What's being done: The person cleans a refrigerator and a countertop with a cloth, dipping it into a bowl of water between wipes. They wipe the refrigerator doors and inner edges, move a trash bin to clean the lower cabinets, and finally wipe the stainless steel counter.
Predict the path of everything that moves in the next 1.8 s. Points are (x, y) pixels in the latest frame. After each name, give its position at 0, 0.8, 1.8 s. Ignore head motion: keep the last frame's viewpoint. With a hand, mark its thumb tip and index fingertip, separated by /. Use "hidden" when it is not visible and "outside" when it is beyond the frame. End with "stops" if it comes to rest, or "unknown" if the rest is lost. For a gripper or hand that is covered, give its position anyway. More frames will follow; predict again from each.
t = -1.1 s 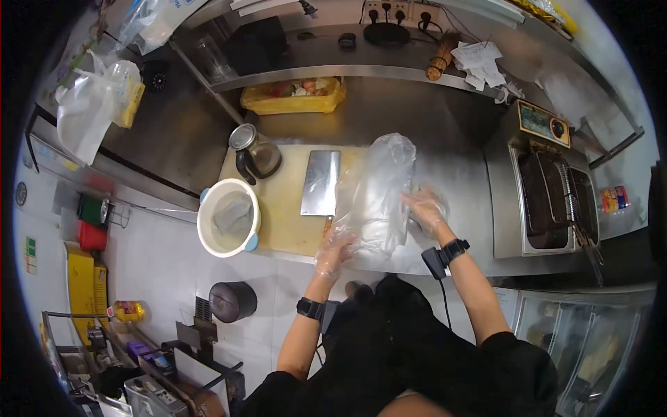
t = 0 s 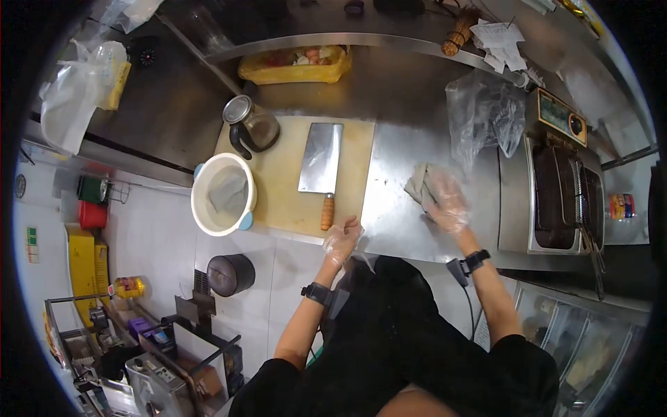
gray cleaning cloth: (423, 186) (419, 122) (393, 170)
left hand: (359, 228)/(353, 218) (355, 235)/(352, 227) (400, 178)/(379, 162)
right hand: (432, 198)/(439, 173) (422, 134)/(426, 120) (407, 171)/(400, 158)

